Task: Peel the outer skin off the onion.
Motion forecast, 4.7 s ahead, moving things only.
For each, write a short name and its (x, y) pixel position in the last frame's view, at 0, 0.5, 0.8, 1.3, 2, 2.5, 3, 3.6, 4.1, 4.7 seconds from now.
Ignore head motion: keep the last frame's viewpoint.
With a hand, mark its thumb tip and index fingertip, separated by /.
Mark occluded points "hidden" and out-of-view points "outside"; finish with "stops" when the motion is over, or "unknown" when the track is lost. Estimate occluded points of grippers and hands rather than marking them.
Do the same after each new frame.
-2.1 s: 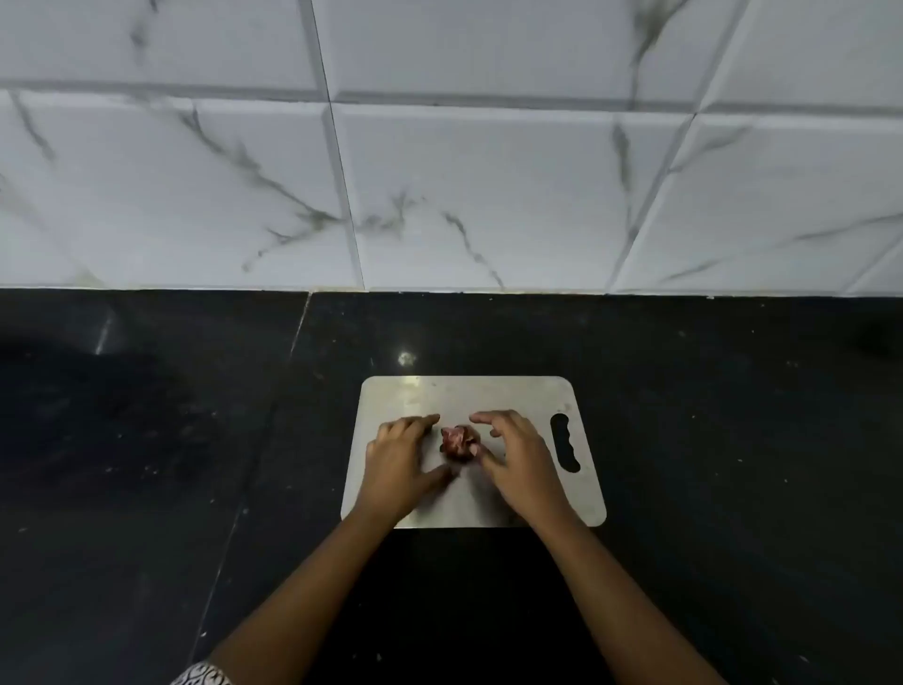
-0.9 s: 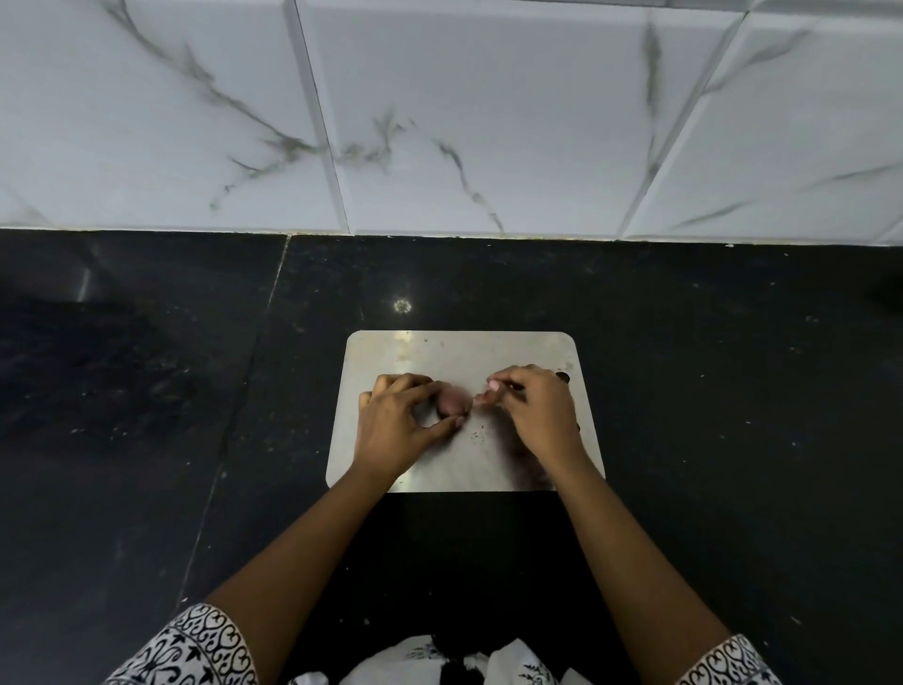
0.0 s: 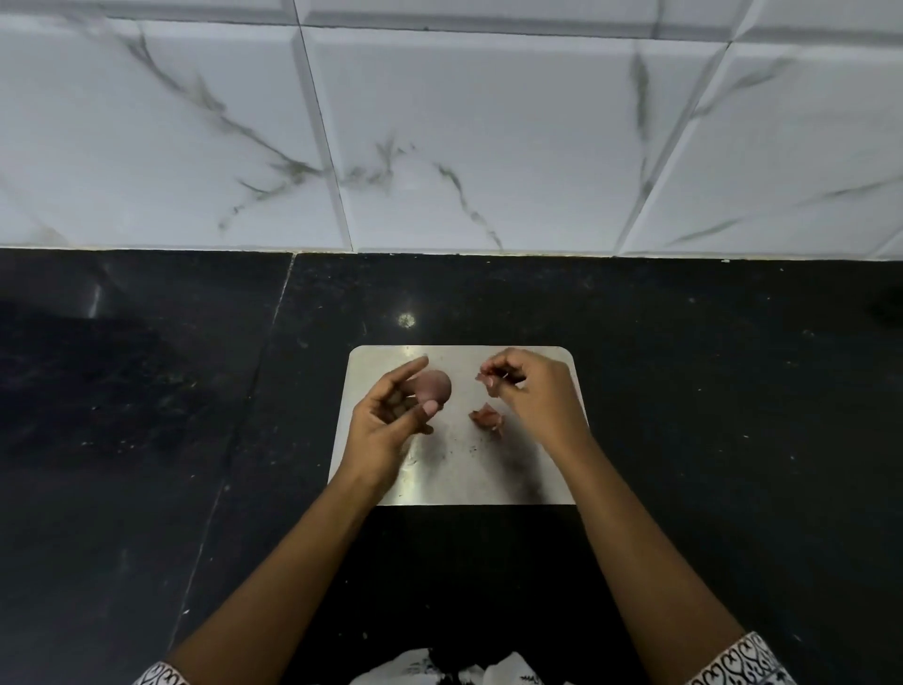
small red onion: (432, 387) (443, 376) (449, 378) (456, 382) (468, 388) (458, 393) (430, 397) (433, 406) (416, 409) (436, 407)
left hand: (435, 404)/(430, 364) (421, 368)/(459, 379) (432, 361)/(464, 371) (440, 360)/(466, 375) (453, 377)/(479, 384) (447, 405)/(460, 376) (417, 405)/(430, 383) (420, 396)/(428, 377) (394, 393)/(424, 386) (423, 392)/(446, 380)
right hand: (484, 376)/(480, 366) (469, 367)/(461, 351) (459, 368)/(456, 350) (461, 372)/(462, 358) (478, 365)/(479, 366) (502, 358)/(494, 360) (506, 365)/(497, 366) (487, 390)/(476, 385) (503, 374)/(482, 365) (450, 400)/(436, 374)

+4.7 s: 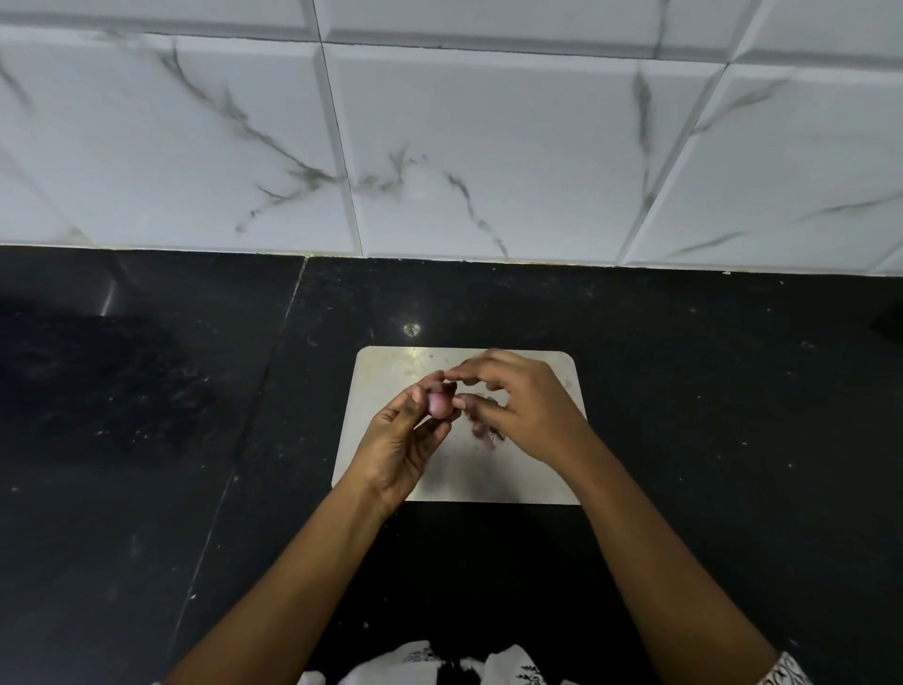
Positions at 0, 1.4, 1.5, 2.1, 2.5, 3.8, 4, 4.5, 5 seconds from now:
small red onion: (440, 403) (430, 386) (427, 385) (424, 389) (432, 386) (436, 379) (439, 379) (441, 380) (443, 386)
left hand: (428, 386)/(450, 378) (410, 386)/(444, 375) (408, 382)/(442, 374) (405, 385)/(435, 384) (436, 400)/(431, 369) (439, 396)/(435, 362) (443, 399)/(438, 365) (437, 388)/(440, 359) (435, 390)/(440, 365)
right hand: (454, 395)/(442, 371) (483, 356)/(477, 365) (483, 357)/(478, 364) (474, 400)/(472, 397) (446, 373)/(445, 359) (447, 367)/(452, 361) (445, 373)/(456, 366) (452, 366)/(450, 357) (455, 372)/(451, 363)

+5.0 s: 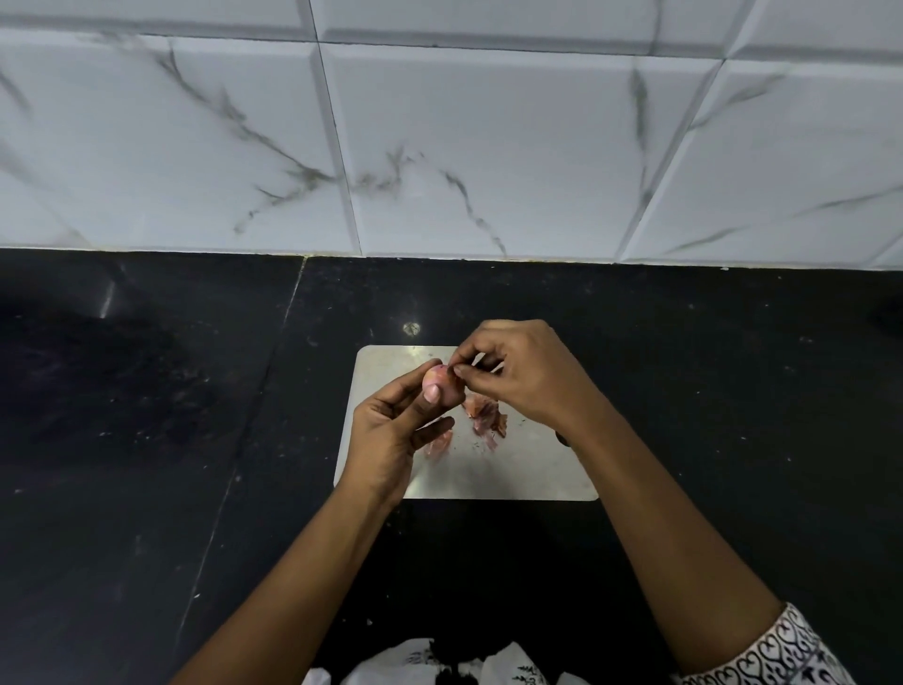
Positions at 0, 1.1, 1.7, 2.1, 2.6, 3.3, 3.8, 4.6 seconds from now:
left hand: (435, 388)/(440, 363) (448, 383)/(448, 347) (441, 394)/(441, 356) (429, 410)/(429, 370) (431, 401)/(425, 368) (443, 411)/(431, 385) stops
right hand: (455, 370)/(451, 361) (457, 357)/(460, 354) (483, 372)/(475, 373) (473, 391)/(469, 385) (458, 377)/(461, 375) (443, 375)/(456, 385) (443, 380)/(458, 383) (470, 389)/(461, 381)

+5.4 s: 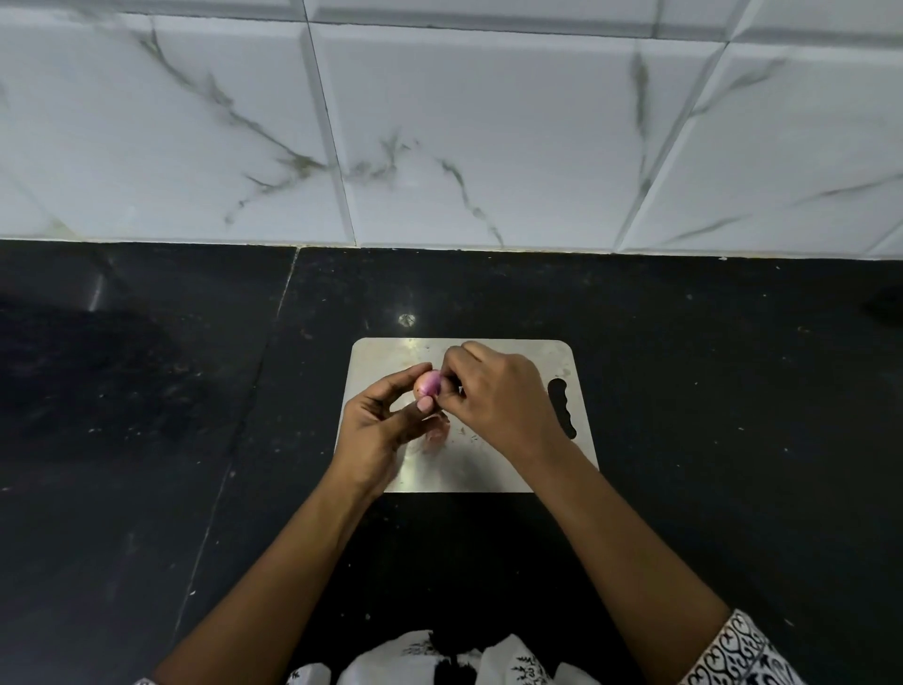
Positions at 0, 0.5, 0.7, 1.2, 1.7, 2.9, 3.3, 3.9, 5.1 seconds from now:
left hand: (436, 403)/(435, 371) (427, 401)/(429, 365) (426, 399)/(429, 365) (424, 393)/(433, 362) (428, 398)/(435, 366) (423, 396)/(430, 381) (430, 394)/(431, 373) (425, 393)/(439, 372) (410, 391)/(430, 377)
right hand: (436, 391)/(450, 376) (467, 383)/(467, 381) (462, 394)/(465, 391) (428, 379)/(432, 361) (426, 388)/(443, 383) (430, 380)/(433, 367) (419, 369)/(442, 366) (445, 367)/(449, 366) (428, 380)/(431, 389)

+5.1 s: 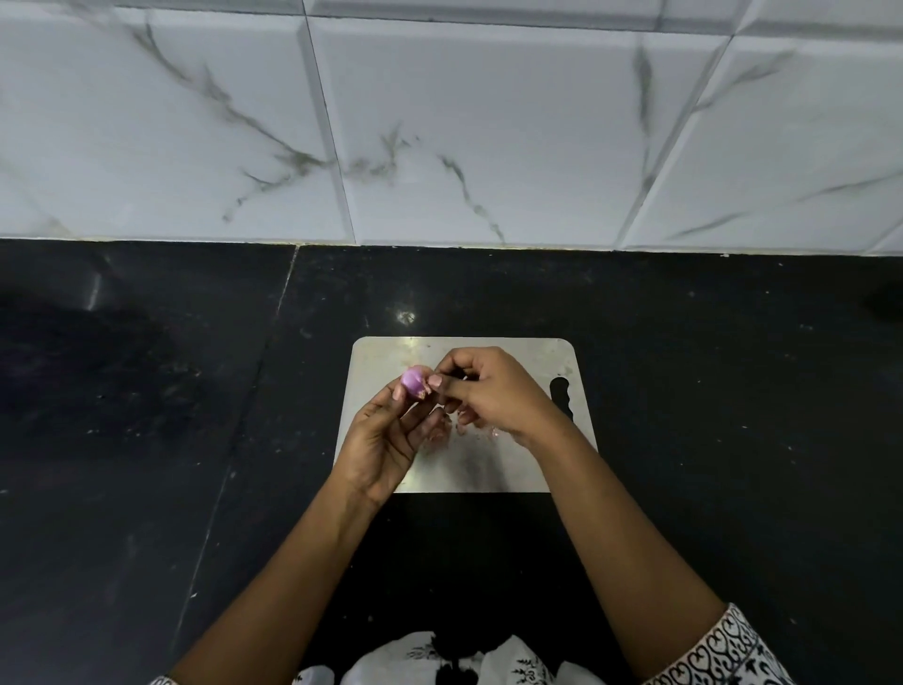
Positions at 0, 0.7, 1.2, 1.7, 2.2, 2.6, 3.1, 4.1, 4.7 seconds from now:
small red onion: (416, 380) (425, 382) (425, 380) (426, 381) (423, 381) (431, 386) stops
left hand: (412, 391)/(432, 377) (422, 398)/(433, 372) (420, 392)/(434, 373) (421, 398)/(431, 372) (420, 385)/(437, 384) (421, 384)/(446, 389) (426, 386)/(452, 390) (423, 377)/(446, 384) (424, 389)/(443, 376)
right hand: (430, 380)/(433, 389) (437, 373)/(440, 379) (428, 376)/(445, 382) (438, 380)/(442, 386) (441, 388)/(423, 364) (446, 380)/(437, 374) (454, 401)/(446, 391) (469, 389)/(464, 388) (478, 391)/(460, 375)

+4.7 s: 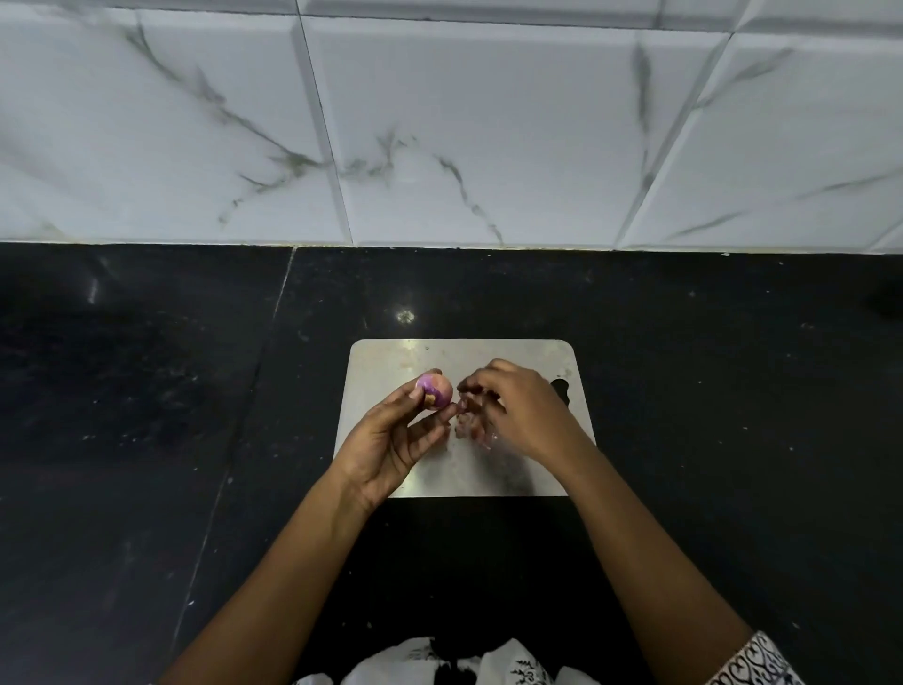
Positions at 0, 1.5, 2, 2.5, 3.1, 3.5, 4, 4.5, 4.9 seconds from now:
left hand: (423, 394)/(441, 380) (426, 409)/(445, 388) (448, 403)/(447, 378) (424, 399)/(437, 372) (430, 411)/(426, 384) (442, 412)/(434, 377) (442, 418)/(437, 378) (448, 418)/(440, 379) (453, 416)/(443, 376)
right hand: (477, 394)/(458, 378) (478, 409)/(476, 398) (453, 386)/(458, 382) (469, 384)/(470, 382) (482, 380)/(479, 365) (444, 393)/(445, 375) (470, 380)/(480, 377) (457, 399)/(452, 377) (459, 399)/(455, 378)

